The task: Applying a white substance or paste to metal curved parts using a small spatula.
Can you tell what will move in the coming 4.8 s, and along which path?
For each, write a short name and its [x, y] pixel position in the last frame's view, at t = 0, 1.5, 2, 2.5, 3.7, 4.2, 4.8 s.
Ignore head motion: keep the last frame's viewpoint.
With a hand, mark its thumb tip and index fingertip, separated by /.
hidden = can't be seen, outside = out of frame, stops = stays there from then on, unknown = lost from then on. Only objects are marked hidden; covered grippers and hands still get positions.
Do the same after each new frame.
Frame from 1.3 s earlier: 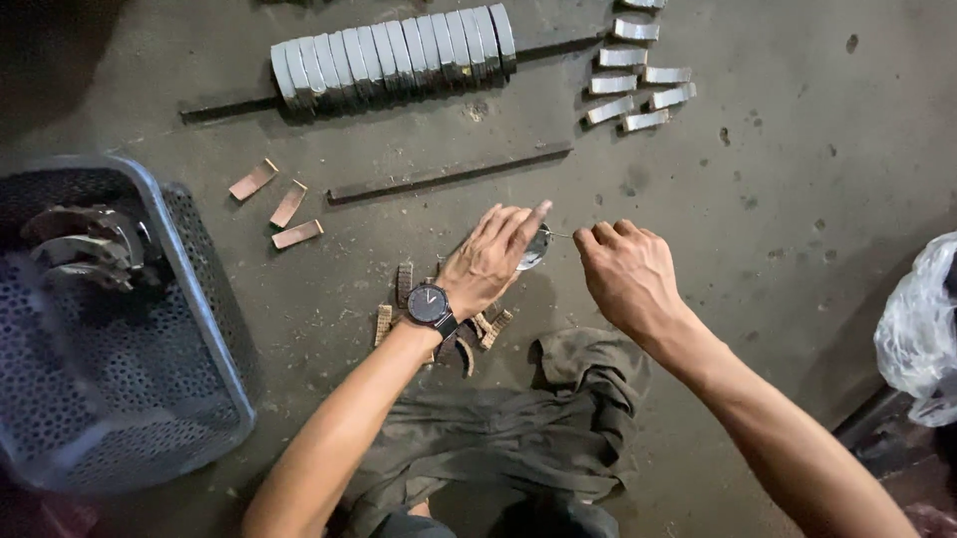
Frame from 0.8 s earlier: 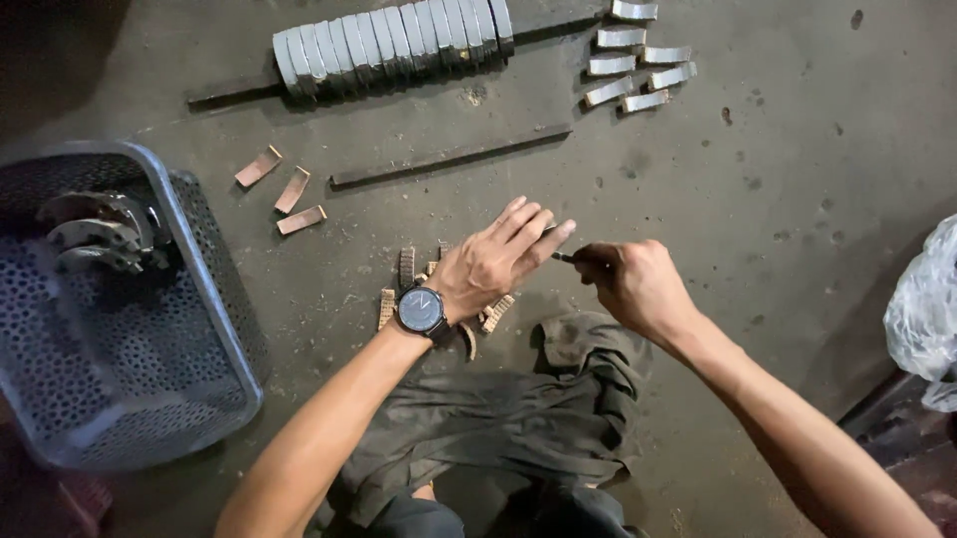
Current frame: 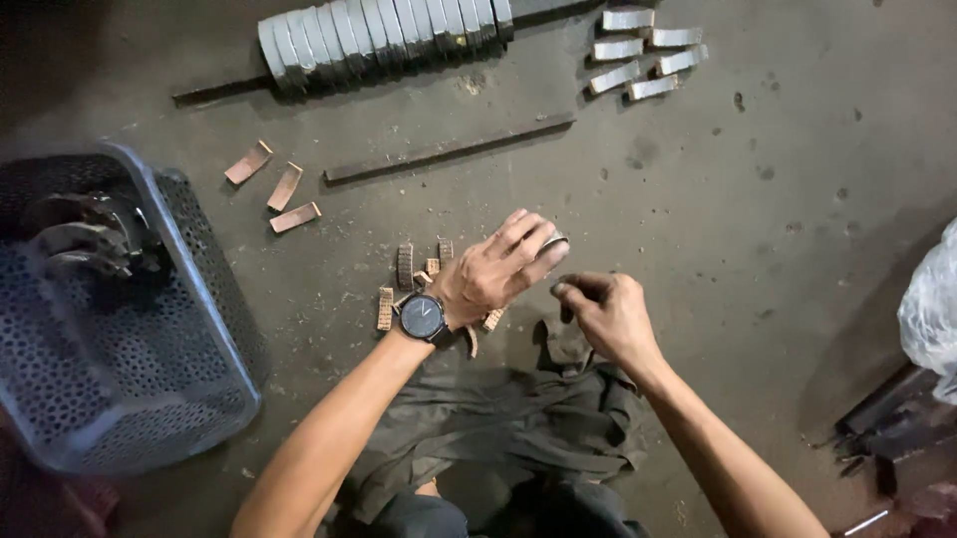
small metal spatula: [565, 303] [541, 215] [540, 226] [500, 306] [533, 250] [438, 279] [484, 256]
small metal cup of paste: [550, 250] [498, 200] stops
curved brake lining piece: [405, 265] [405, 265] [382, 244] [392, 337] [423, 347] [440, 392] [448, 375]
left hand: [529, 258]/[565, 239] [386, 246]/[363, 207] [399, 241]/[379, 220] [399, 327]/[372, 316] [437, 336]/[407, 336] [439, 320]/[457, 285] [458, 356]/[436, 337]
right hand: [565, 287]/[560, 287] [547, 229]/[557, 223] [547, 243]/[564, 223] [523, 324]/[507, 340] [550, 274]/[542, 275] [469, 312]/[459, 287] [497, 289]/[489, 274]

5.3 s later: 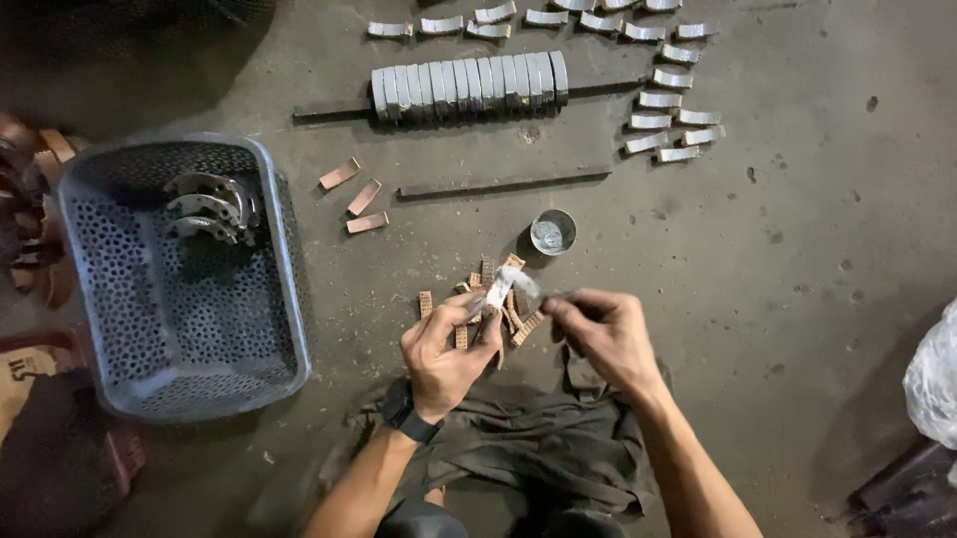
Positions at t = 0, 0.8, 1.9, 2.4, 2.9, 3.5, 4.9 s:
small metal spatula: [537, 296] [595, 246] [561, 264] [554, 288] [524, 307] [546, 290] [525, 301]
curved brake lining piece: [501, 284] [480, 255] hidden hidden outside stops
curved brake lining piece: [426, 305] [426, 305] [426, 305] [427, 299] [511, 290] [515, 292] [507, 281]
left hand: [496, 317]/[474, 309] [470, 295]/[451, 283] [422, 226]/[410, 225] [421, 288]/[412, 276] [506, 325]/[484, 318] [510, 327]/[485, 325] [496, 314]/[470, 310]
right hand: [553, 305]/[545, 309] [605, 265]/[597, 272] [576, 280]/[570, 283] [564, 302]/[568, 285] [541, 324]/[538, 345] [564, 302]/[565, 297] [543, 313]/[533, 322]

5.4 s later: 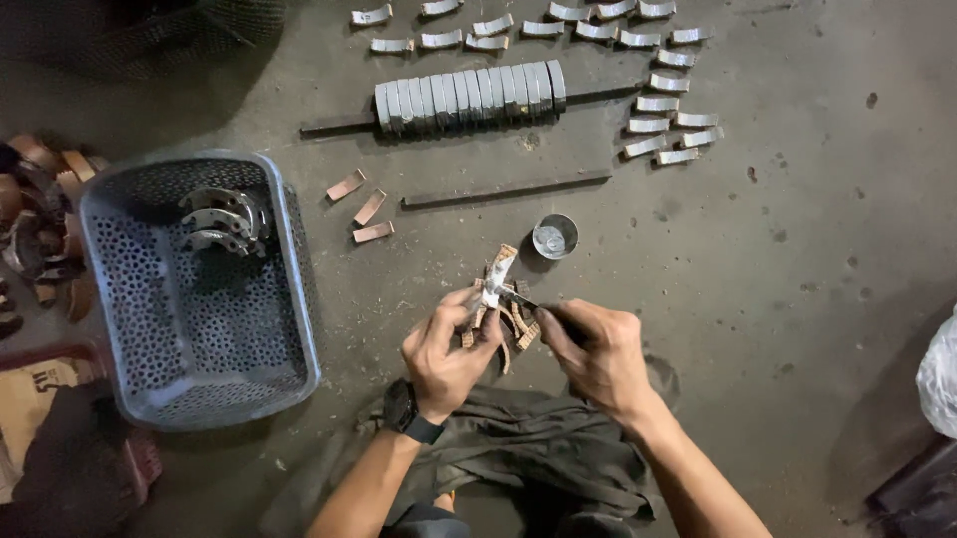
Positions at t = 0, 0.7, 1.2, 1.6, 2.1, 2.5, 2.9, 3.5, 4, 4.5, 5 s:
small metal spatula: [523, 300] [596, 273] [578, 285] [570, 268] [542, 277] [512, 302] [537, 282] [564, 259] [513, 268] [542, 269] [536, 288]
curved brake lining piece: [498, 276] [411, 142] hidden hidden hidden [393, 26] stops
curved brake lining piece: [449, 307] [449, 307] [449, 307] [449, 307] [434, 297] [484, 282] [485, 279] [493, 288] [507, 338] [490, 288] [485, 282]
left hand: [492, 313]/[467, 312] [396, 172]/[386, 169] unknown
right hand: [548, 312]/[547, 308] [603, 291]/[593, 293] [590, 300]/[581, 304] [581, 283]/[575, 286] [546, 290]/[557, 272] [531, 319]/[525, 336] [555, 299]/[552, 298] [578, 284]/[570, 290] [531, 302]/[525, 288] [558, 290]/[549, 304] [553, 304]/[551, 304]

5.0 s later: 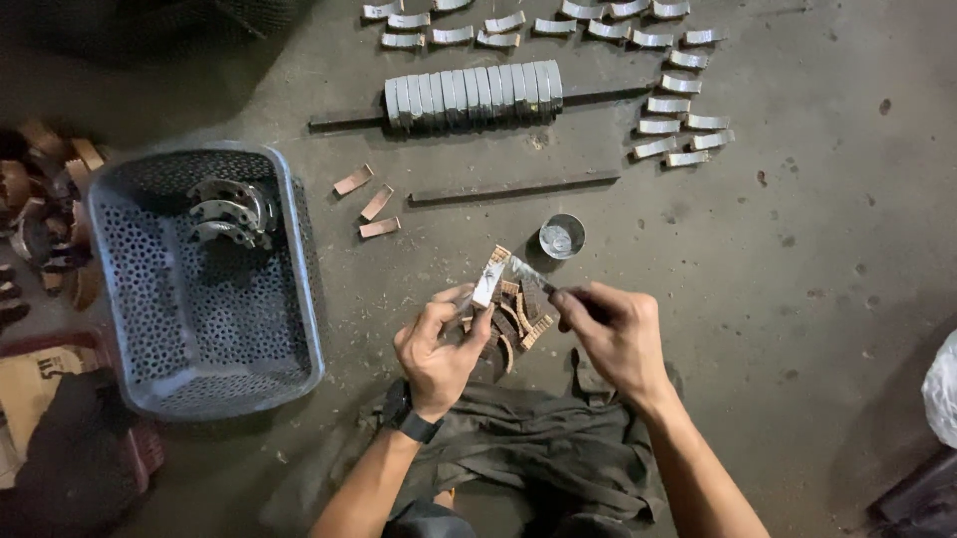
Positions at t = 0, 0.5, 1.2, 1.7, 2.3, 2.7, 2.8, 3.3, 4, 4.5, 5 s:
small metal spatula: [541, 284] [542, 278] [591, 290] [592, 280] [557, 290] [540, 306] [534, 313] [557, 293] [599, 267] [617, 251] [609, 249]
curved brake lining piece: [490, 276] [509, 278] [451, 14] [465, 14] [482, 13] [494, 13] [494, 13] [494, 13] hidden hidden hidden
curved brake lining piece: [451, 301] [451, 301] [451, 301] [451, 301] [443, 311] [485, 287] [497, 291] [500, 284] [509, 282] [474, 262] [447, 247]
left hand: [487, 310]/[459, 313] [498, 318]/[476, 313] [407, 55]/[398, 48] [457, 29]/[446, 47] [444, 324]/[436, 312] [473, 316]/[459, 297] [489, 324]/[470, 310] [496, 320]/[476, 314] [500, 313]/[482, 301] [507, 277]/[466, 220] [557, 272]/[576, 208]
right hand: [558, 301]/[555, 300] [563, 289]/[558, 295] [603, 308]/[592, 315] [603, 296]/[593, 301] [563, 307]/[575, 291] [560, 327]/[551, 338] [554, 331]/[549, 349] [576, 317]/[572, 315] [612, 286]/[600, 297] [622, 267]/[627, 252] [629, 263]/[632, 258]

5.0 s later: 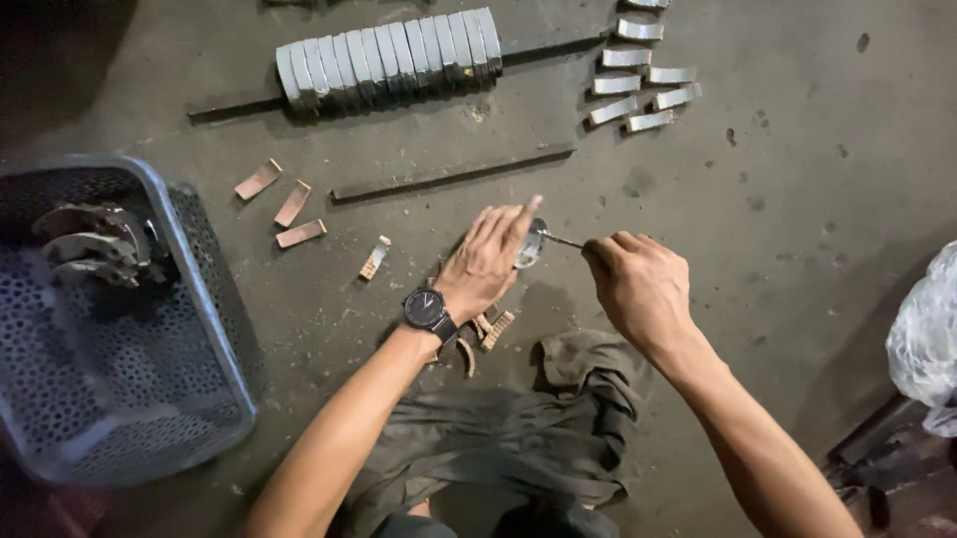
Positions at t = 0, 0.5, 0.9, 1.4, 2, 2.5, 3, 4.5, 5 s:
small metal spatula: [565, 242] [573, 264] [572, 263] [557, 256] [525, 308] [508, 312] [514, 303] [503, 302] [497, 295]
small metal cup of paste: [528, 244] [548, 269] [533, 238] [518, 247] stops
curved brake lining piece: [375, 257] [375, 257] [375, 257] [375, 257] [428, 295] [456, 328] [471, 338] [447, 327] [459, 342]
left hand: [512, 263]/[526, 196] [528, 268]/[562, 233] [537, 265]/[519, 197] [379, 282]/[347, 259] [416, 324]/[402, 313] [458, 355]/[421, 370] [472, 359]/[441, 369] [451, 342]/[422, 344] [459, 347]/[429, 357]
right hand: [587, 257]/[591, 250] [594, 274]/[590, 269] [587, 281]/[584, 291] [572, 276]/[582, 273] [544, 329]/[535, 344] [530, 331]/[528, 327] [537, 320]/[538, 314] [523, 321]/[520, 321] [518, 313]/[518, 307]

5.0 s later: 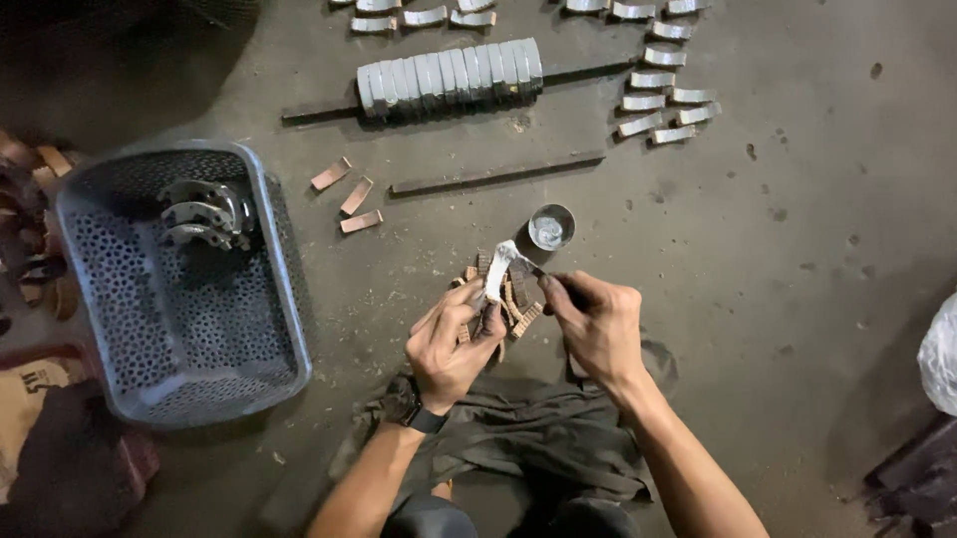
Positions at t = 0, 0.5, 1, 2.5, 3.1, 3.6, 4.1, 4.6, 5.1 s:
small metal spatula: [531, 266] [703, 249] [719, 243] [541, 277] [498, 315] [508, 301] [582, 242] [522, 240] [499, 290]
curved brake lining piece: [499, 272] [626, 121] [706, 65] [713, 86] stops
curved brake lining piece: hidden hidden hidden [444, 309] [484, 291] [484, 286] [489, 293] [507, 297] [483, 275]
left hand: [496, 304]/[471, 308] [578, 142]/[569, 129] [663, 83]/[657, 73] [434, 319]/[429, 306] [477, 327]/[451, 324] [484, 322]/[461, 324] [466, 308]/[462, 290] [494, 321]/[483, 292] [477, 304]/[453, 303]
right hand: [549, 281]/[549, 279] [699, 272]/[681, 273] [715, 263]/[699, 260] [558, 305]/[557, 295] [519, 328]/[517, 345] [530, 317]/[530, 311] [590, 270]/[582, 268] [533, 275]/[529, 264] [522, 302]/[516, 315]

